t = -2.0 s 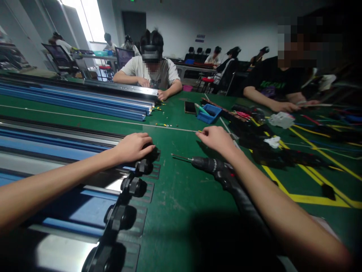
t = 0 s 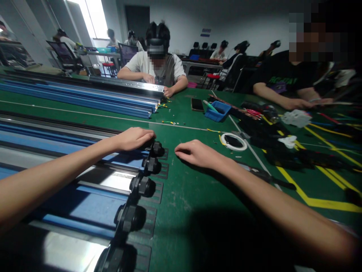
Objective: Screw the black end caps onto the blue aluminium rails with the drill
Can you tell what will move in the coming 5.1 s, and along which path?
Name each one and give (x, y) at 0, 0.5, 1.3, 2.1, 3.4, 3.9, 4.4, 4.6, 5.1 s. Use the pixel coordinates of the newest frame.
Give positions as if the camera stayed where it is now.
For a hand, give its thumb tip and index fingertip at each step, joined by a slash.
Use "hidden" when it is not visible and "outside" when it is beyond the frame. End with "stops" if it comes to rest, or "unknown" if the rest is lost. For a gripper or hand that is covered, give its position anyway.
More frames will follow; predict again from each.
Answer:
left hand: (154, 135)/(151, 142) (152, 132)/(149, 141) (139, 126)/(135, 132) stops
right hand: (179, 154)/(175, 157) (180, 154)/(179, 156) (180, 154)/(181, 157) (178, 153)/(176, 155) (177, 146)/(184, 156) (223, 144)/(218, 142) (205, 166)/(201, 165) (196, 164)/(197, 167) (185, 162)/(186, 165)

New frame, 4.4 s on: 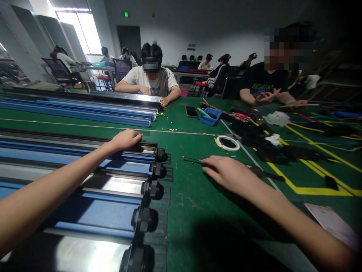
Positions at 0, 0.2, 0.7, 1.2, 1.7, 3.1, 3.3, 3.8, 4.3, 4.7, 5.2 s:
black cordless drill: (255, 173) (255, 173) (255, 173) (255, 173) (255, 173) (255, 173) (255, 173) (255, 173) (255, 173) (255, 173) (256, 185)
right hand: (206, 167)/(202, 166) (197, 166)/(199, 169) (188, 165)/(189, 167) (181, 152)/(179, 152) (181, 157)/(176, 158) (183, 158)/(179, 158) (183, 159)/(179, 159) (184, 159)/(181, 159) (196, 149)/(194, 149) (264, 171)/(272, 173) (244, 187)/(255, 195)

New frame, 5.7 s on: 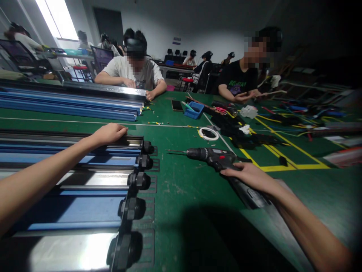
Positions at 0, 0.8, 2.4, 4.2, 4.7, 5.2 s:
black cordless drill: (226, 163) (237, 146) (242, 159) (251, 148) (202, 148) (198, 149)
right hand: (221, 170)/(225, 174) (227, 154)/(231, 156) (221, 165)/(232, 160) (236, 167)/(226, 154) (203, 150)/(190, 146) (199, 153)/(186, 151)

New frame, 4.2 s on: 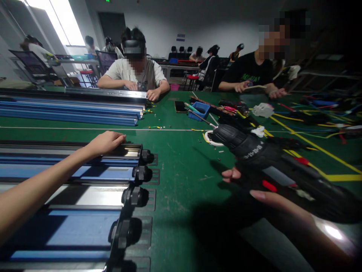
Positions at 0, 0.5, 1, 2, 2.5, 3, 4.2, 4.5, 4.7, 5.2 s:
black cordless drill: (271, 174) (206, 163) (203, 163) (201, 163) (202, 163) (201, 162) (200, 160) (201, 158) stops
left hand: (127, 136)/(123, 144) (126, 136)/(122, 145) (126, 137)/(122, 145) (127, 136)/(121, 145) (131, 140)/(130, 142) (132, 140)/(124, 147) (136, 144)/(128, 152) (146, 154)/(136, 160) stops
right hand: (249, 188)/(237, 170) (207, 161)/(192, 156) (203, 163)/(188, 160) (205, 166)/(189, 164) (205, 165)/(188, 164) (205, 163)/(189, 162) (204, 162)/(188, 162) (204, 160)/(188, 160) stops

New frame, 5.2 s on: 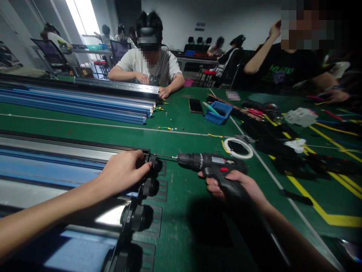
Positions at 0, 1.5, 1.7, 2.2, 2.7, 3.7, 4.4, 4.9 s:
left hand: (151, 162)/(141, 167) (151, 159)/(140, 166) (151, 160)/(141, 165) (150, 161)/(141, 165) (150, 159)/(142, 164) (153, 162)/(148, 158) stops

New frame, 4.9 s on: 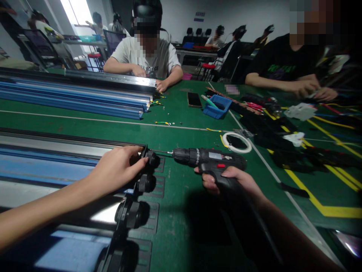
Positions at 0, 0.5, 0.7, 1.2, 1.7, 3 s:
left hand: (148, 158)/(146, 153) (149, 158)/(142, 156) (150, 158)/(137, 164) stops

